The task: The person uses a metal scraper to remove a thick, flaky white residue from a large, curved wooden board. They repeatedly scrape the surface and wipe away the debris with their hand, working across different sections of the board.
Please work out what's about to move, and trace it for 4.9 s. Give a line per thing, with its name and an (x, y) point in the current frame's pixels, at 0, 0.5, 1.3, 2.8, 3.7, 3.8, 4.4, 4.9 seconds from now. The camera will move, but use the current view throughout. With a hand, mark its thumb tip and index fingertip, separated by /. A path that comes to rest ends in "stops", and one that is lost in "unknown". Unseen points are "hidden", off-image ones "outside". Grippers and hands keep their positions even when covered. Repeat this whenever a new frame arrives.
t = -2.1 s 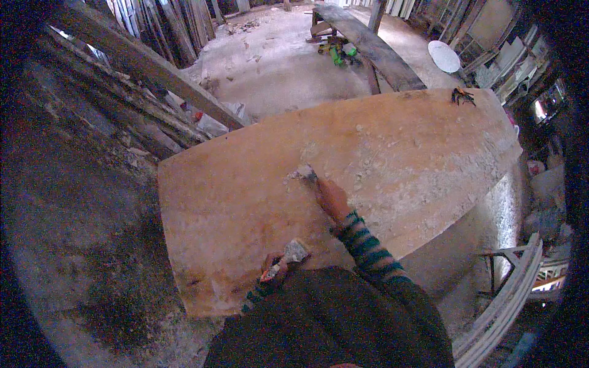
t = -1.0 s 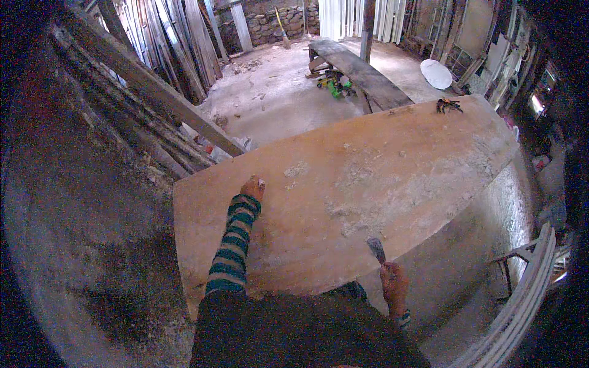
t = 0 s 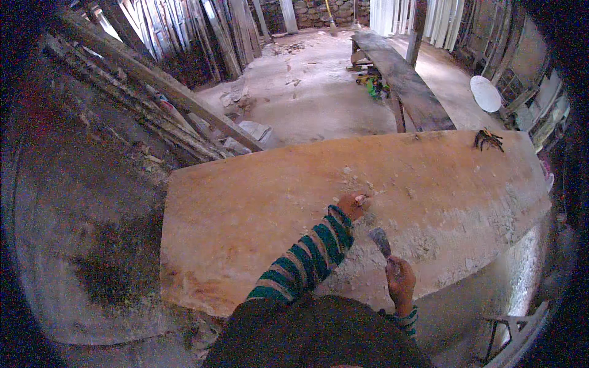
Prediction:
metal scraper: (384, 247) (383, 238) (415, 243) (413, 259) (424, 265) (424, 260) (413, 265) (416, 259)
small paintbrush: (361, 198) (289, 185) (385, 205) (338, 147) (401, 184) (411, 196) (362, 183) (277, 170)
left hand: (360, 203)/(359, 200) (309, 190)/(303, 182) (383, 200)/(382, 198) (346, 156)/(341, 150) (400, 187)/(404, 178) (416, 203)/(421, 196) (358, 186)/(354, 182) (282, 178)/(279, 170)
right hand: (387, 268)/(391, 261) (385, 258)/(389, 250) (410, 266)/(415, 258) (409, 279)/(416, 273) (418, 283)/(422, 279) (422, 282)/(426, 278) (409, 288)/(416, 281) (413, 281)/(418, 275)

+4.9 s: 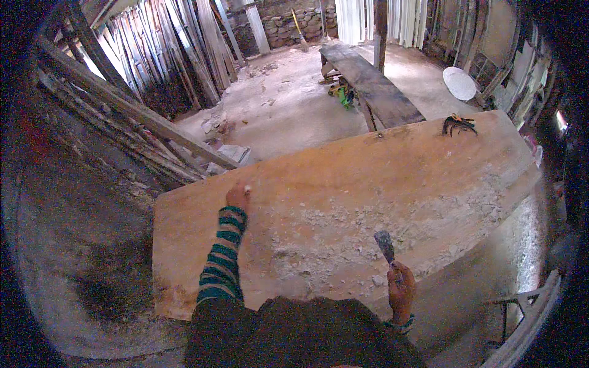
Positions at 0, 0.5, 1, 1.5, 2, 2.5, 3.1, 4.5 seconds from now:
metal scraper: (387, 250) (393, 243) (326, 264) (349, 279) (344, 289) (339, 296) (321, 296) (354, 298)
small paintbrush: (246, 187) (347, 199) (258, 212) (233, 213) (311, 226) (287, 231) (224, 246) (177, 284)
left hand: (251, 193)/(247, 187) (346, 200)/(344, 196) (269, 217)/(267, 213) (239, 216)/(240, 213) (309, 231)/(310, 226) (271, 236)/(270, 235) (229, 251)/(230, 249) (188, 283)/(188, 281)
right hand: (389, 272)/(393, 265) (395, 265)/(399, 257) (338, 282)/(341, 271) (352, 298)/(358, 291) (348, 310)/(353, 302) (332, 311)/(338, 303) (328, 318)/(335, 310) (361, 317)/(365, 309)

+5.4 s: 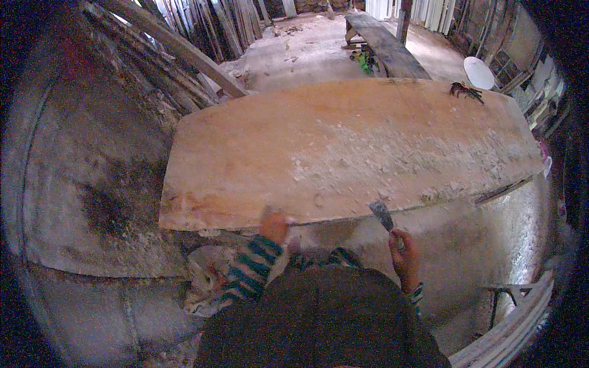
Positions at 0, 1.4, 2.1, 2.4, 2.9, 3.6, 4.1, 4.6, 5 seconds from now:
metal scraper: (385, 219) (354, 218) (355, 223) (327, 223) (301, 224) (306, 215) (310, 218) (274, 224) (273, 219)
small paintbrush: (277, 214) (214, 257) (218, 245) (222, 241) (224, 245) (214, 243) (220, 242) (218, 243) (211, 232)
left hand: (288, 221)/(285, 217) (214, 262)/(213, 261) (216, 247)/(216, 244) (220, 246)/(219, 242) (220, 252)/(218, 249) (212, 249)/(211, 246) (216, 247)/(216, 244) (217, 249)/(216, 246) (218, 238)/(214, 232)
right hand: (392, 240)/(394, 232) (367, 225)/(368, 218) (368, 228)/(368, 223) (344, 230)/(346, 222) (317, 229)/(318, 223) (318, 222)/(320, 217) (325, 224)/(326, 217) (289, 229)/(291, 222) (284, 226)/(287, 220)

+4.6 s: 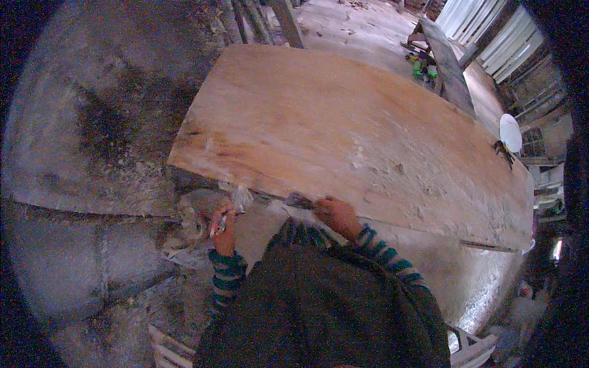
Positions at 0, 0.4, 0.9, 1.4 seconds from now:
metal scraper: (303, 202) (304, 198) (410, 229) (414, 243)
small paintbrush: (235, 205) (229, 189) (365, 215) (300, 184)
left hand: (232, 212)/(232, 208) (236, 199)/(232, 190) (360, 215)/(358, 213) (298, 190)/(299, 184)
right hand: (317, 213)/(321, 206) (315, 209)/(319, 204) (408, 245)/(411, 243) (413, 261)/(417, 258)

